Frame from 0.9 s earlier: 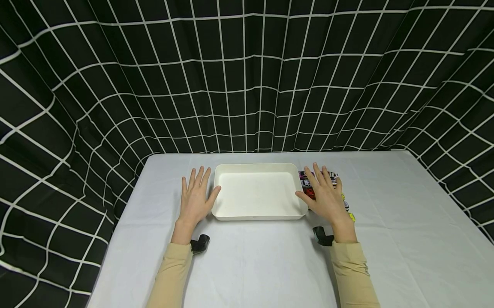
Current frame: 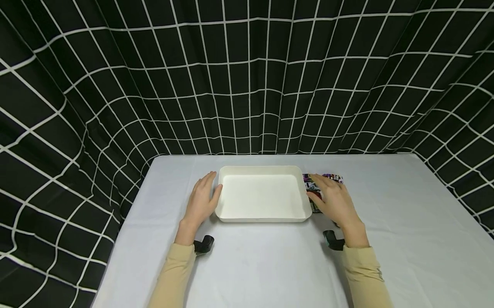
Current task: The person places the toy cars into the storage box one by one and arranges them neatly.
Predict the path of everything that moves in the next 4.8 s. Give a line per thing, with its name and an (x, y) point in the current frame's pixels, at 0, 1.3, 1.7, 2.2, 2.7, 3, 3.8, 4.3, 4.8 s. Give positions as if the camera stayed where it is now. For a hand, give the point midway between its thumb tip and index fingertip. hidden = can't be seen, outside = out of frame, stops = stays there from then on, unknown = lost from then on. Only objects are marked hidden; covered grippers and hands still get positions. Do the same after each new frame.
yellow and white toy car: (352, 221) (352, 221) (346, 220) (344, 220) (344, 220) (343, 220) (339, 216) (332, 208) (320, 200)
left hand: (223, 179) (223, 187) stops
right hand: (315, 185) (348, 217) (351, 220) (351, 222) (350, 221) (350, 221) (346, 218) (340, 210) (329, 202)

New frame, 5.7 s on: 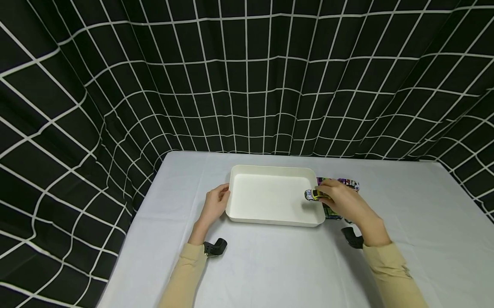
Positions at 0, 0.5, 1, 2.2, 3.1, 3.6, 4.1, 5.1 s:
yellow and white toy car: (316, 195) (303, 189) (296, 186) (277, 180) (267, 177) (262, 177) (255, 177) (248, 178)
right hand: (323, 196) (311, 190) (302, 187) (283, 183) (273, 180) (268, 180) (262, 180) (255, 179)

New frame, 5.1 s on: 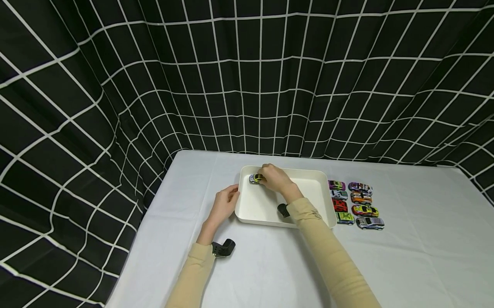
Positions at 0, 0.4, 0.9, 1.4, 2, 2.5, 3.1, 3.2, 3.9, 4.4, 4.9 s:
right hand: (265, 180) (263, 179) (260, 178) (260, 178) (259, 178) (260, 177) (265, 179) (267, 180) (282, 187) (298, 189) (318, 199)

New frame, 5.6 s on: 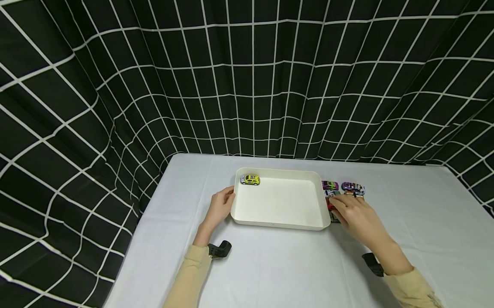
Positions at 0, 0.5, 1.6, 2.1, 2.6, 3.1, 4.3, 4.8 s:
silver and purple toy car: hidden hidden (362, 221) (362, 221) (363, 221) (363, 222) (359, 217) (354, 210)
right hand: (336, 204) (355, 210) (372, 221) (373, 222) (373, 221) (375, 222) (370, 219) (365, 213)

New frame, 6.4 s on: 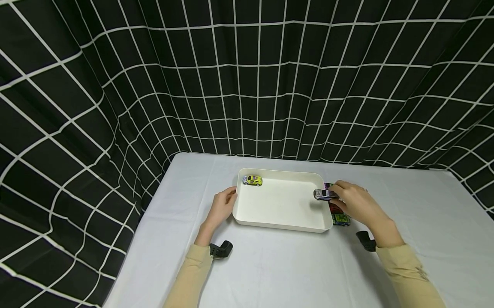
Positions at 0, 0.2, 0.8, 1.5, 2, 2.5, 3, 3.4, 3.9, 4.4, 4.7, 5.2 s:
silver and purple toy car: (326, 195) (321, 193) (308, 191) (296, 191) (289, 190) (282, 190) (277, 190) (272, 189) (267, 188) (263, 188) (259, 186) (255, 186)
right hand: (334, 197) (329, 195) (316, 194) (306, 193) (298, 192) (292, 192) (287, 193) (282, 192) (277, 191) (272, 190) (268, 189) (264, 189)

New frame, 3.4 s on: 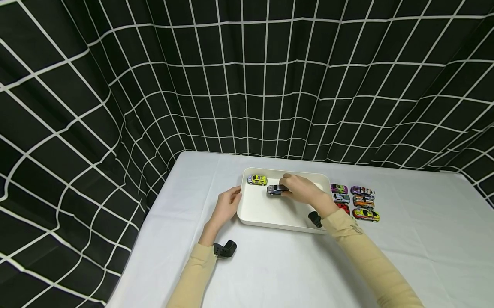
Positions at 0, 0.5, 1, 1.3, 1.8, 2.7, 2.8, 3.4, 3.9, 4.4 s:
silver and purple toy car: (277, 189) (272, 188) (268, 188) (264, 186) (260, 186) (256, 186) stops
right hand: (287, 193) (282, 191) (277, 191) (273, 189) (269, 190) (264, 189) (263, 188) (263, 187) (266, 187) (287, 186)

